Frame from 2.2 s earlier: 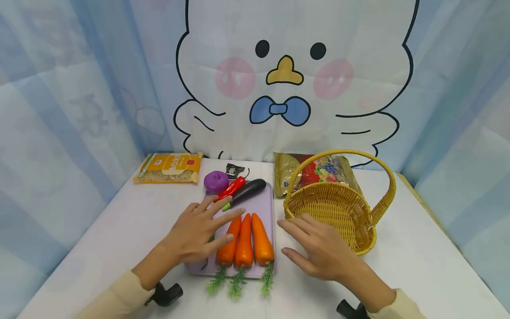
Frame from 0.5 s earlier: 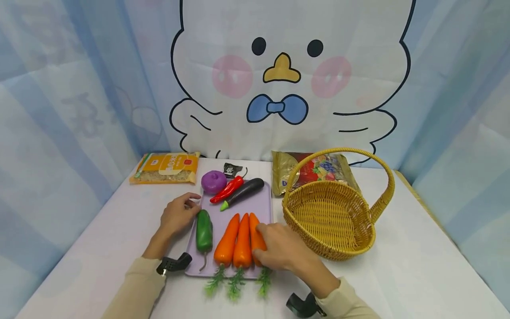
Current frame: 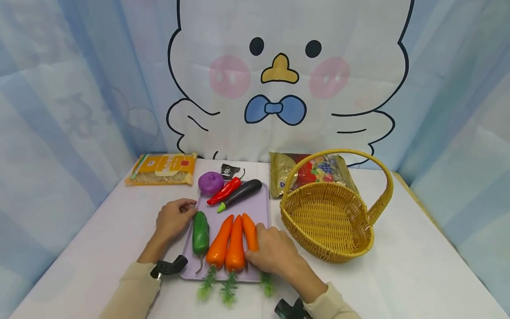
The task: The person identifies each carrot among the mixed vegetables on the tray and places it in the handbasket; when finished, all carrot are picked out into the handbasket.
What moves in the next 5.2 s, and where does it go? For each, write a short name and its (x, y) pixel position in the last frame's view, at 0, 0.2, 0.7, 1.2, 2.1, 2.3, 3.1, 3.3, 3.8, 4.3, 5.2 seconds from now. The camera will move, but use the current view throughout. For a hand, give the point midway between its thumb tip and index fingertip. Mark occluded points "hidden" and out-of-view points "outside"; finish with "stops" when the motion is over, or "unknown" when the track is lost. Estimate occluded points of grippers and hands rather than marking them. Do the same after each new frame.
orange carrot with green leaves: (252, 240) (252, 240) (251, 230) (264, 227) (299, 211) (308, 208) (320, 201) (318, 205) (315, 208) stops
right hand: (255, 244) (255, 245) (258, 234) (270, 227) (309, 208) (317, 204) (331, 197) (328, 199) (324, 199) (328, 201) (325, 194)

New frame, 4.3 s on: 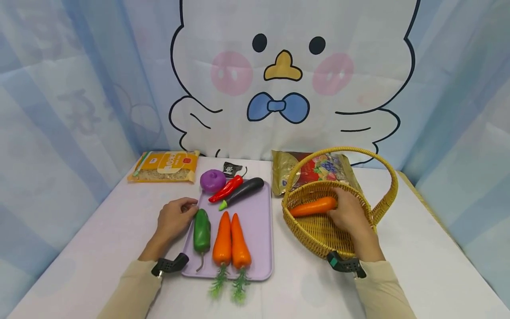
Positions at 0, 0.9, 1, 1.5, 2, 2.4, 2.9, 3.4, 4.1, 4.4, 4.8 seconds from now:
orange carrot with green leaves: (316, 207) (305, 207) stops
orange carrot with green leaves: (240, 244) (240, 244) (240, 244) (240, 244) (240, 244) (240, 244) (237, 242) (237, 240) (241, 237) (245, 232) (258, 217)
right hand: (331, 200) (328, 193) (324, 192) (295, 205) (265, 226) (248, 238) (243, 256) (245, 255) (250, 252) (255, 245) (267, 230)

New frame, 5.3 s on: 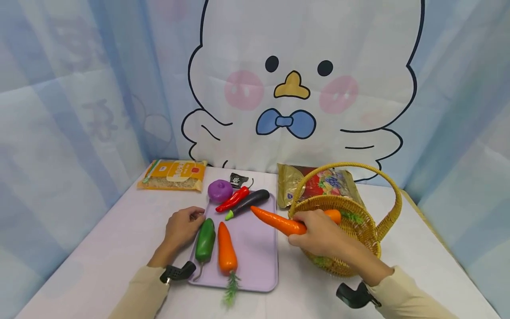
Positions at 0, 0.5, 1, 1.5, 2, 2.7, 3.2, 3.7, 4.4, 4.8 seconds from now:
orange carrot with green leaves: (281, 222) (300, 221) (317, 226) (323, 225) stops
right hand: (292, 232) (312, 226) (327, 228) (335, 228) (332, 232) (331, 229) (317, 221) (297, 223) (267, 248) (251, 251)

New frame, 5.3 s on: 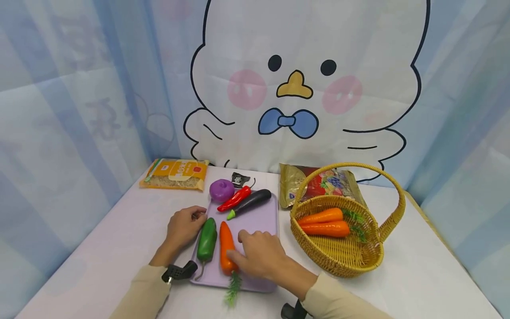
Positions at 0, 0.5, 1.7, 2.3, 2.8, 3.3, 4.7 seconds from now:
orange carrot with green leaves: (227, 248) (226, 248) (247, 228) (270, 222) (287, 219) (306, 224) (326, 241)
right hand: (237, 248) (235, 257) (257, 243) (281, 237) (301, 231) (321, 233) (338, 251)

